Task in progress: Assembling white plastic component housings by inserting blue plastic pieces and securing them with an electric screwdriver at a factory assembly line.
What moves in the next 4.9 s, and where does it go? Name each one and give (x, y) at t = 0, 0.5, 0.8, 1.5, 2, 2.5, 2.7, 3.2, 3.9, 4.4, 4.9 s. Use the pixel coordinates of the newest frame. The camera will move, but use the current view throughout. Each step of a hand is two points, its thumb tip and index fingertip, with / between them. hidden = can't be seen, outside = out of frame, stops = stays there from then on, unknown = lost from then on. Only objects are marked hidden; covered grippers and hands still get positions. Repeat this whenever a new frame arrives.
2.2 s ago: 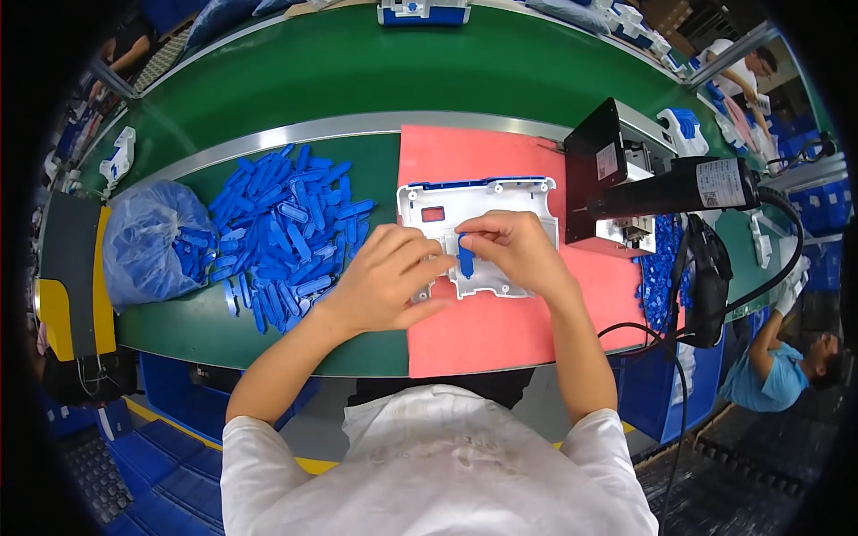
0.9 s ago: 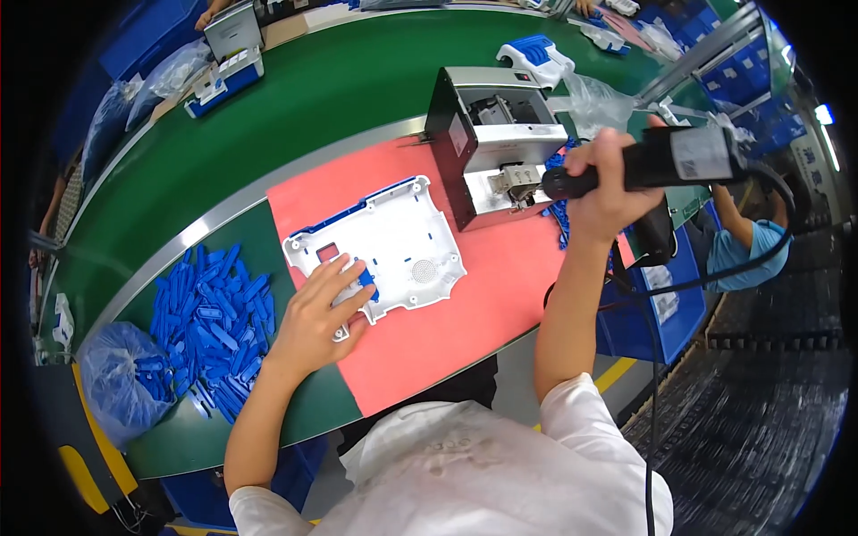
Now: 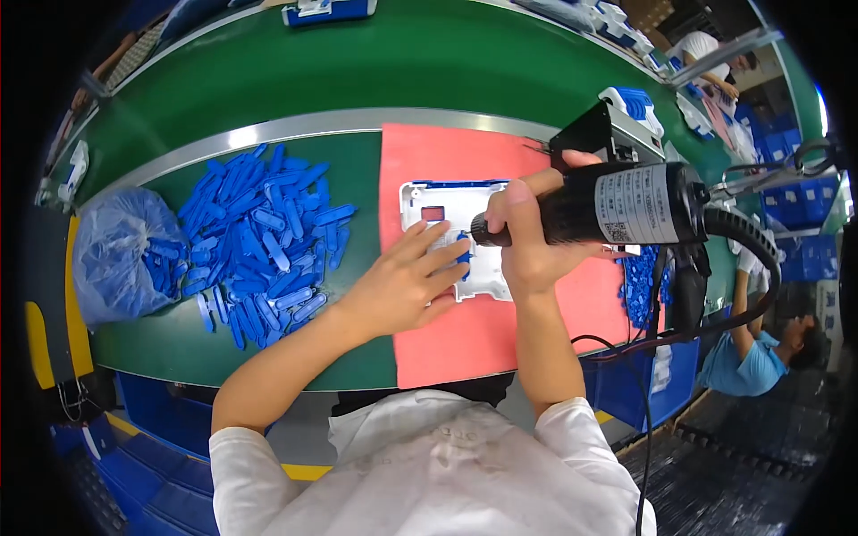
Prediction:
black electric screwdriver: (597, 208) (582, 201) (574, 195) (723, 308) (707, 253) (608, 225) (602, 224) (586, 241) (729, 296) (706, 264) (593, 224)
left hand: (447, 302)/(460, 270) (448, 301)/(459, 272) (448, 302)/(459, 271) (440, 299)/(457, 269) (433, 299)/(451, 271) (449, 302)/(473, 243) (450, 303)/(474, 252) (450, 303)/(465, 254) (442, 300)/(463, 259) (438, 301)/(459, 253) (449, 299)/(466, 245)
right hand: (515, 184)/(574, 148) (507, 180)/(561, 148) (494, 180)/(541, 150) (723, 267)/(751, 269) (676, 222)/(708, 213) (527, 210)/(576, 167) (520, 209)/(569, 167) (501, 222)/(540, 190) (723, 256)/(750, 256) (679, 232)/(712, 221) (512, 212)/(563, 165)

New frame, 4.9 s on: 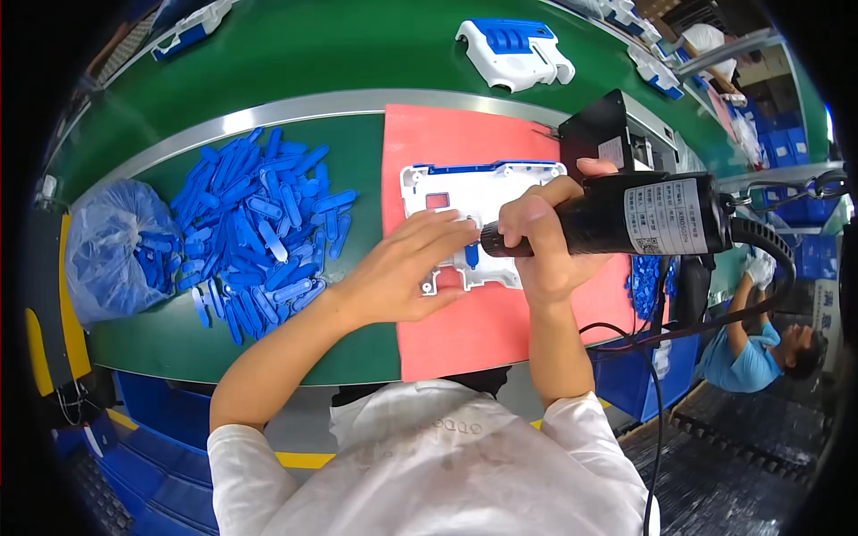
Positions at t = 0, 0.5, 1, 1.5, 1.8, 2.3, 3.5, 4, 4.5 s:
white plastic housing with blue trim: (477, 222) (478, 221) (478, 221) (479, 221) (479, 222) (478, 223) (495, 221) (494, 222) (481, 223)
long blue plastic piece: (472, 248) (476, 248) (477, 250) (477, 252) (477, 252) (477, 252) (453, 242) (457, 244) (469, 238)
black electric screwdriver: (611, 217) (599, 216) (592, 236) (588, 245) (586, 244) (584, 232) (732, 276) (696, 283) (611, 257)
right hand: (528, 201)/(582, 153) (515, 200)/(567, 154) (510, 212)/(567, 166) (500, 216)/(551, 181) (502, 217)/(546, 184) (487, 215)/(538, 164) (725, 236)/(736, 237) (665, 247)/(716, 220) (522, 240)/(576, 198)

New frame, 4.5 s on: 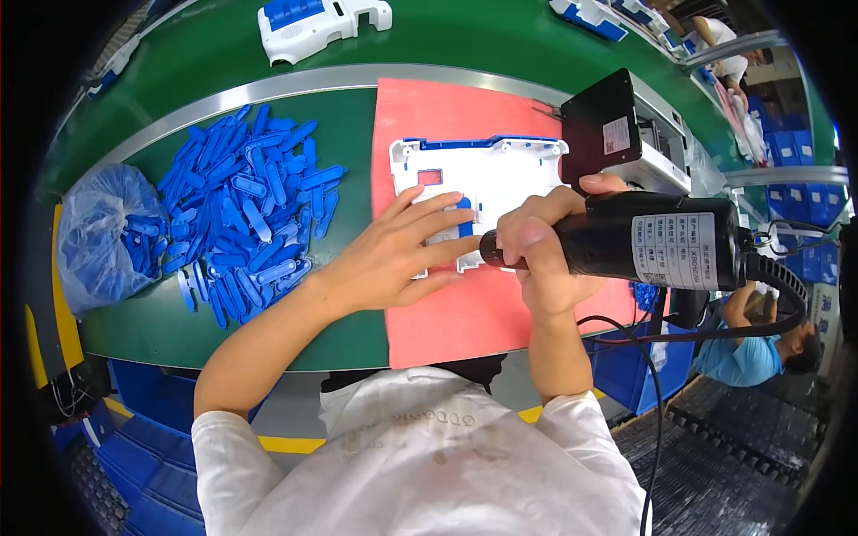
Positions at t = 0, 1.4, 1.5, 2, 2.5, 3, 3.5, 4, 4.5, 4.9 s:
white plastic housing with blue trim: (476, 201) (512, 151) (481, 36) outside stops
long blue plastic piece: (465, 220) hidden hidden hidden (282, 4) stops
black electric screwdriver: (617, 241) (766, 387) (759, 353) (727, 188) stops
white plastic housing with blue trim: (322, 24) (322, 24) (322, 24) (235, 35) (190, 37) (452, 211) (468, 223) stops
long blue plastic piece: hidden hidden hidden hidden hidden hidden hidden (330, 210) (445, 226) (450, 246)
left hand: (448, 277)/(475, 245) (429, 92)/(439, 101) (412, 35)/(418, 53) outside (215, 3)/outside (384, 222)/(374, 153) (329, 197)/(334, 178) (332, 217)/(338, 201) (425, 222)/(433, 211) (427, 304)/(443, 263)
right hand: (519, 219)/(580, 175) (732, 312)/(755, 267) (701, 285)/(726, 249) (618, 245)/(649, 224) (632, 236)/(638, 231) (668, 275)/(660, 266) (465, 235)/(458, 225) (455, 229)/(447, 224) (461, 223)/(455, 204) (451, 228)/(450, 215)

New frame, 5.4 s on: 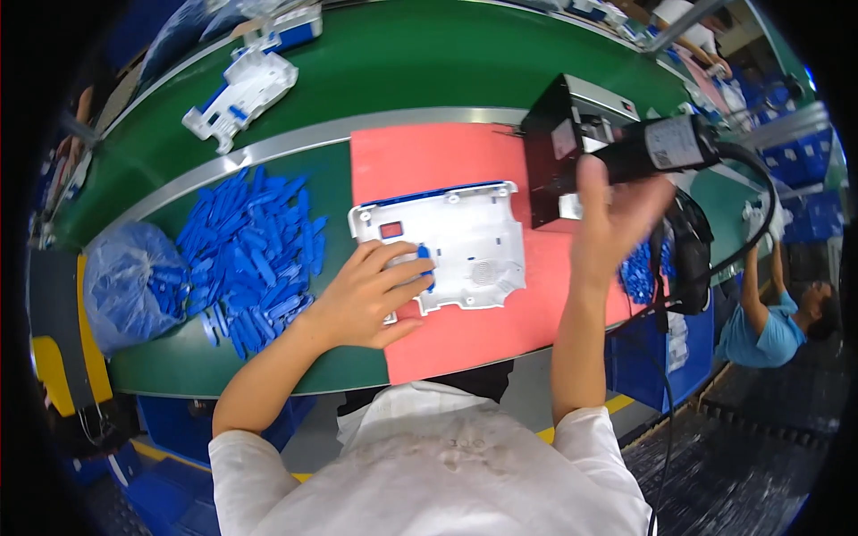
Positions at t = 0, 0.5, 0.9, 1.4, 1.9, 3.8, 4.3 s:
black electric screwdriver: (646, 151) (710, 227) (692, 229) (700, 215) (645, 228) (704, 222) (671, 250)
left hand: (416, 325)/(426, 282) (402, 310)/(421, 286) (406, 307)/(423, 282) stops
right hand: (594, 167)/(645, 153) (690, 185)/(729, 181) (657, 196)/(701, 172) (673, 178)/(714, 172) (580, 189)/(652, 137) (682, 184)/(721, 179) (621, 213)/(683, 169)

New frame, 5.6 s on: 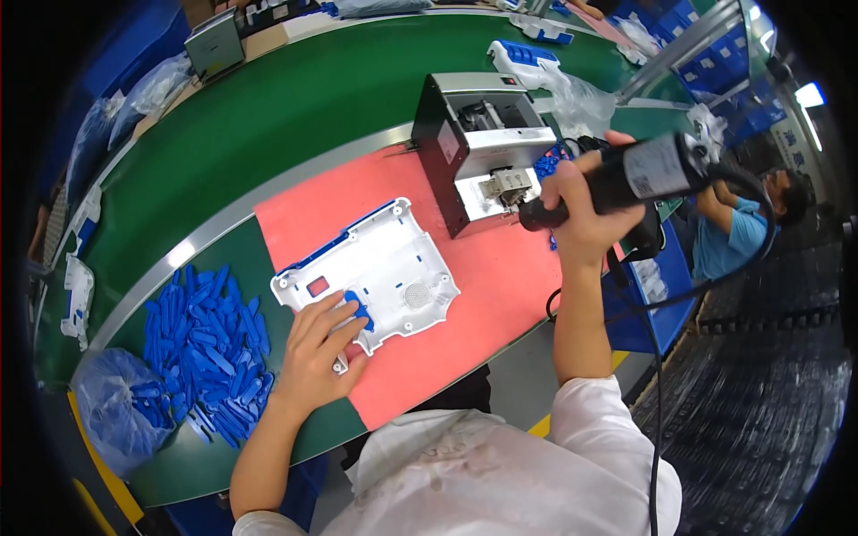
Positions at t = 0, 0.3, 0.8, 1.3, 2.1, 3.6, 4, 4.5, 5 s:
black electric screwdriver: (619, 181) (540, 224) (429, 231) (438, 266) (658, 183) (416, 270) (410, 306) (660, 190) (630, 183)
white plastic housing with blue trim: (370, 279) (359, 282) (348, 294) (348, 294) (368, 279) (348, 292) (350, 293) (365, 280) (371, 273)
left hand: (356, 353)/(362, 324) (365, 353)/(363, 302) (370, 352)/(366, 301) (371, 355)/(364, 308) (365, 358)/(366, 313) (374, 356)/(358, 306) (373, 352)/(359, 307) (366, 354)/(358, 314) (365, 355)/(357, 316)
right hand: (562, 163)/(606, 128) (463, 224)/(516, 136) (357, 259)/(370, 190) (360, 285)/(362, 237) (625, 144)/(666, 126) (352, 286)/(351, 230) (341, 318)/(339, 281) (633, 155)/(677, 134) (585, 151)/(633, 124)

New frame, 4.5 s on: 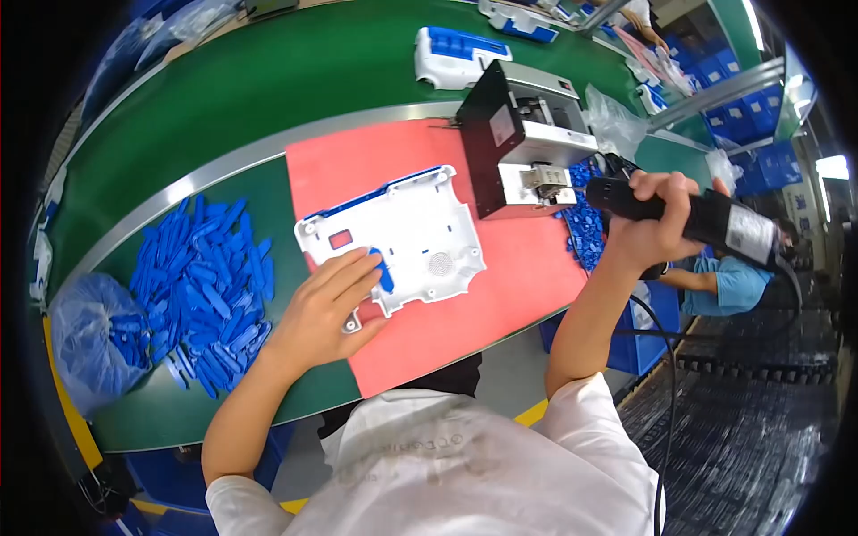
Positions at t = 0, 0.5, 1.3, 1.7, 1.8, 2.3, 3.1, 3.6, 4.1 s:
black electric screwdriver: (686, 214) (660, 203) (500, 256) (496, 270) (489, 278) (492, 296) (595, 226) (590, 197) (590, 197)
white plastic housing with blue trim: (394, 241) (401, 237) (379, 250) (380, 250) (382, 250) (389, 252) (264, 99) (189, 93) (189, 93)
white plastic housing with blue trim: (460, 56) (460, 56) (460, 56) (460, 56) (460, 56) (460, 56) (460, 56) (351, 52) (339, 37)
left hand: (374, 320)/(375, 276) (372, 321)/(374, 278) (388, 322)/(396, 285) (389, 324)/(393, 290) (389, 323)/(392, 289) (388, 322)/(388, 281) (236, 143)/(223, 151) (312, 77)/(280, 49) (298, 53)/(304, 17)
right hand: (671, 179)/(709, 170) (627, 166)/(672, 153) (415, 261)/(456, 199) (409, 270)/(443, 217) (404, 279)/(436, 228) (407, 298)/(436, 259) (539, 239)/(572, 191) (577, 212)/(596, 190) (555, 197)/(562, 186)

